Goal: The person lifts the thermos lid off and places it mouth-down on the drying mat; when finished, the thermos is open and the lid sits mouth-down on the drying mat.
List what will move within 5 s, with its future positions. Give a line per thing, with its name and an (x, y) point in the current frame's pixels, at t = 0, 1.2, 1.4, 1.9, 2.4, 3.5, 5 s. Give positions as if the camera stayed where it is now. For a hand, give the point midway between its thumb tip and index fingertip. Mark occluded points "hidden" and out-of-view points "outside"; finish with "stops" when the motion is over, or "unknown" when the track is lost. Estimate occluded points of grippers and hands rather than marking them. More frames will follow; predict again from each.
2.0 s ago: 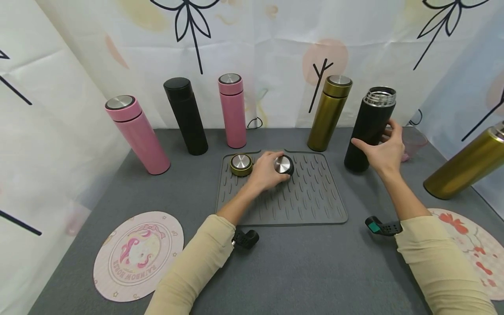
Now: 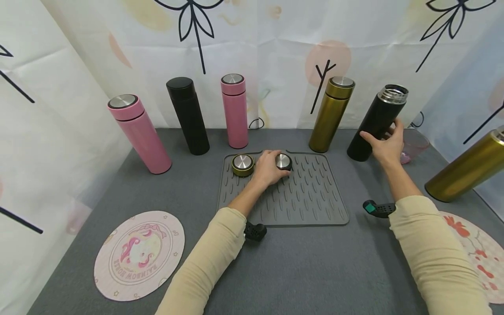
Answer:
gold thermos body: (330, 121) (330, 121) (330, 121) (330, 121) (330, 121) (321, 123) (308, 161)
gold lid with steel top: (340, 87) (340, 87) (340, 87) (340, 87) (340, 87) (318, 94) (276, 161)
left hand: (285, 161) (279, 163) (281, 166) (283, 175) (279, 175) (274, 167) (284, 161)
right hand: (380, 121) (368, 135) (358, 136) (341, 128) (339, 114) (321, 114) (304, 162)

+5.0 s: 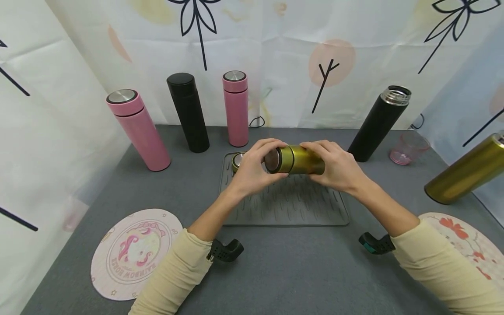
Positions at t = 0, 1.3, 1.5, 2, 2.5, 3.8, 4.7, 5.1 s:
gold thermos body: (310, 161) (319, 160) (319, 164) (320, 165) (321, 166) (322, 171) (323, 169) (323, 167)
gold lid with steel top: (279, 160) (288, 157) (287, 161) (287, 163) (289, 162) (290, 166) (290, 161) (290, 159)
left hand: (286, 161) (294, 154) (292, 159) (293, 163) (294, 157) (294, 169) (294, 159) (293, 156)
right hand: (306, 162) (324, 162) (325, 165) (324, 167) stops

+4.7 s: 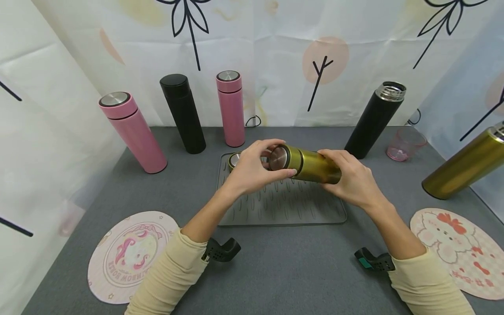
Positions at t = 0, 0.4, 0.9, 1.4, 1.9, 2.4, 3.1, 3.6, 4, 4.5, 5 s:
gold thermos body: (319, 167) (319, 165) (318, 163) (318, 161) (318, 162) (316, 167) (316, 168) (315, 169) (314, 166) (325, 155) (347, 147)
gold lid with steel top: (284, 160) (284, 158) (283, 158) (284, 158) (284, 158) (283, 163) (284, 163) (283, 161) (271, 153) (278, 155) (293, 162)
left hand: (288, 158) (287, 155) (284, 152) (282, 151) (283, 150) (287, 155) (291, 152) (290, 161) (274, 146) (278, 151) (299, 159)
right hand: (321, 170) (322, 168) (324, 166) (326, 163) (326, 165) (325, 169) (324, 172) (323, 173) (326, 170) (334, 165) (350, 153)

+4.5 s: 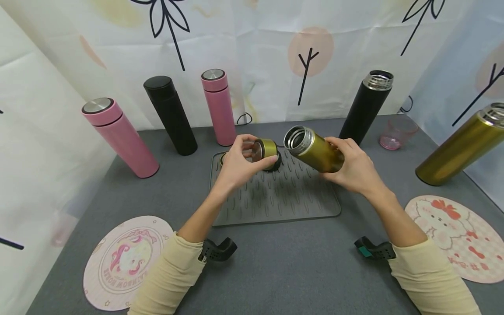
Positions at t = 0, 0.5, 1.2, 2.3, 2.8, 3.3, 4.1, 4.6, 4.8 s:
gold thermos body: (314, 150) (336, 140) (358, 136) (380, 139) (381, 140) (384, 141) (388, 142) stops
gold lid with steel top: (265, 152) (283, 158) (304, 159) (307, 156) stops
left hand: (265, 148) (288, 155) (309, 158) (309, 154) (309, 152) stops
right hand: (324, 159) (339, 146) (358, 140) (379, 142) (381, 142) (383, 143) (386, 144) (390, 142) (390, 141)

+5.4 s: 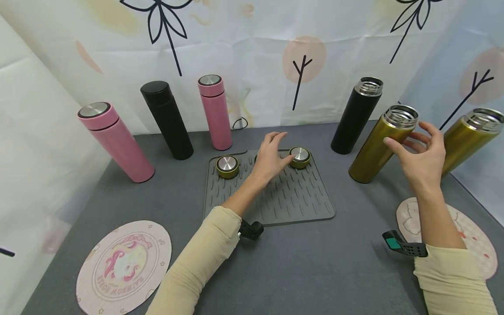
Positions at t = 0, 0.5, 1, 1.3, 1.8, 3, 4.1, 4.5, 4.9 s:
pink thermos body: (217, 120) (217, 120) (217, 120) (217, 120) (217, 120) (217, 119) (231, 125) (228, 144) (227, 155)
pink lid with steel top: (210, 85) (210, 85) (210, 85) (210, 85) (210, 85) (211, 85) (251, 112) (269, 139) (271, 156)
left hand: (289, 145) (271, 158) (268, 156) (257, 142) (226, 123) (214, 115) (226, 127) (231, 143) (231, 154)
right hand: (407, 129) (417, 122) (352, 145) (327, 158) (316, 155) (281, 143) (277, 137) (275, 135) (272, 150)

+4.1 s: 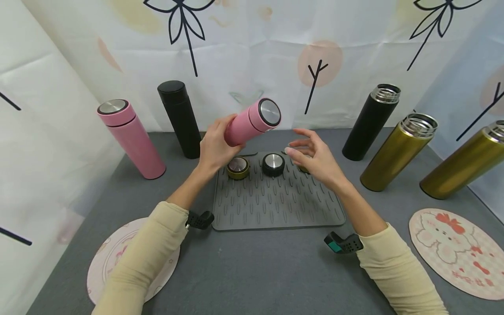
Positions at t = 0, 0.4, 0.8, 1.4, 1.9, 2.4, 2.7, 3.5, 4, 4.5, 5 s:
pink thermos body: (244, 127) (241, 145) (239, 157) (239, 161) stops
pink lid with steel top: (265, 115) (283, 142) (285, 159) (286, 164) (283, 164) (282, 165) (281, 164) (283, 161) stops
left hand: (239, 129) (244, 145) (244, 155) (243, 160) stops
right hand: (290, 140) (289, 138) (286, 153) (287, 160) (286, 168) (283, 159) (282, 168) (287, 155) (285, 162) (289, 152) (288, 156)

